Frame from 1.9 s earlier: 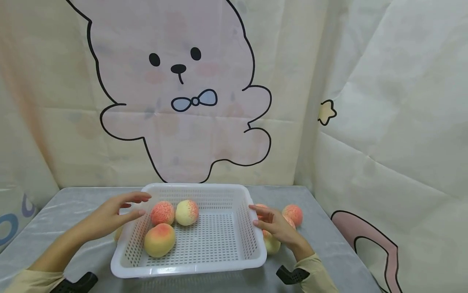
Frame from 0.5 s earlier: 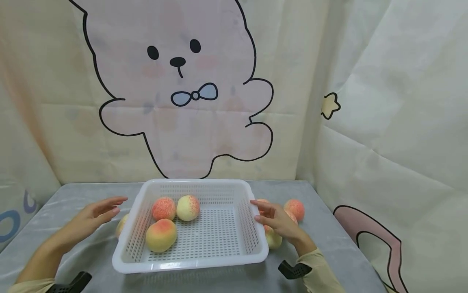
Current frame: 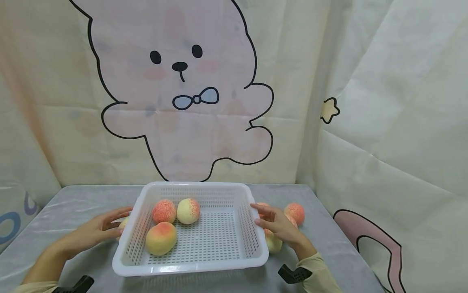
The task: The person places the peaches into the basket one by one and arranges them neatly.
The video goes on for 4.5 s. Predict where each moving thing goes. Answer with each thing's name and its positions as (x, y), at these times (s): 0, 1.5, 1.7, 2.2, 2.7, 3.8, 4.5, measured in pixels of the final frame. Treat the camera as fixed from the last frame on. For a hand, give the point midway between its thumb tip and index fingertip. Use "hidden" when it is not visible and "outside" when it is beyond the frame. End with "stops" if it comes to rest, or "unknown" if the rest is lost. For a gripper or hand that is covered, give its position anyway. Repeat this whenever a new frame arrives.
pink and yellow speckled peach: (124, 226) (121, 217) (117, 211) (115, 205) (112, 201) (153, 199) (185, 213)
left hand: (131, 218) (126, 213) (120, 207) (116, 202) (115, 199) (157, 198) (187, 210)

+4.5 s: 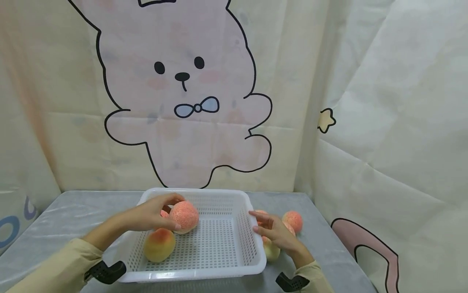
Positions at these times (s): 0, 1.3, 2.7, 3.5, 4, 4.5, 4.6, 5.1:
pink and yellow speckled peach: (184, 217) (189, 229) (205, 236) stops
left hand: (186, 216) (195, 233) (198, 232) (192, 225) (182, 211) (168, 201) (165, 199) (143, 199)

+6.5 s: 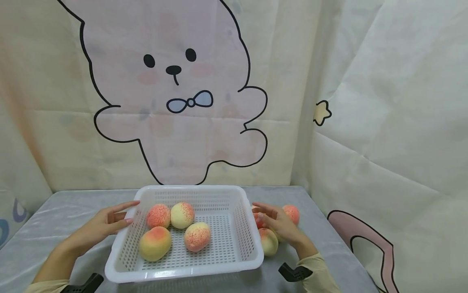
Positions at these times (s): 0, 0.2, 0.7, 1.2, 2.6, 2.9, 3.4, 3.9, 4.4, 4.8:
pink and yellow speckled peach: (290, 216) (290, 216) (290, 216) (290, 216) (295, 201) (297, 194) (289, 188) (266, 182) (246, 180) (226, 184)
right hand: (258, 211) (264, 207) (288, 197) (294, 208) (301, 198) (306, 190) (297, 184) (274, 180) (253, 176) (232, 179)

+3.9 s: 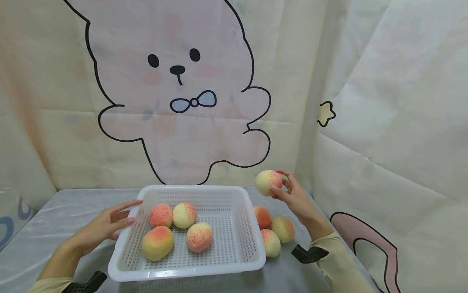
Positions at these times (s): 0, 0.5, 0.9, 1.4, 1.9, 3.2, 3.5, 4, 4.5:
pink and yellow speckled peach: (268, 183) (249, 181) (228, 185) (212, 196) (210, 206) (207, 215) stops
right hand: (276, 181) (255, 177) (235, 180) (217, 193) (212, 202) (208, 211) (208, 210) (215, 192) (245, 182)

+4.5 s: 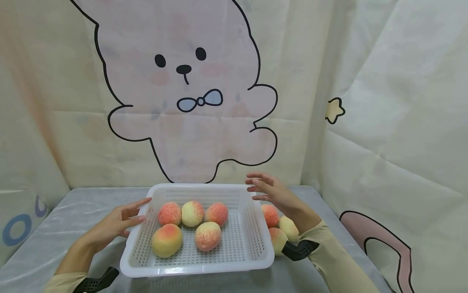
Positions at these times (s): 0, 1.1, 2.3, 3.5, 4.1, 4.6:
pale yellow peach with red speckles: (289, 229) (289, 229) (289, 229) (290, 227) (296, 212) (295, 202)
right hand: (252, 180) (281, 196) (296, 202) (296, 222) (301, 209) (301, 198)

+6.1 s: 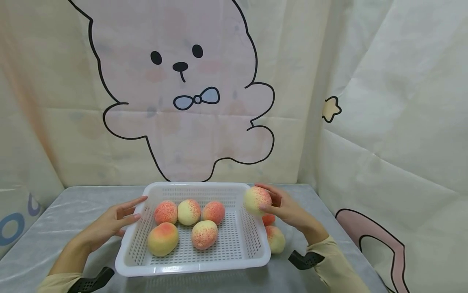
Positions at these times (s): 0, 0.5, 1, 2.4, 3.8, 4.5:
pale yellow peach with red speckles: (257, 201) (240, 209) (231, 215) (231, 225) stops
right hand: (260, 198) (239, 206) (230, 213) (229, 224) (235, 201) (257, 194)

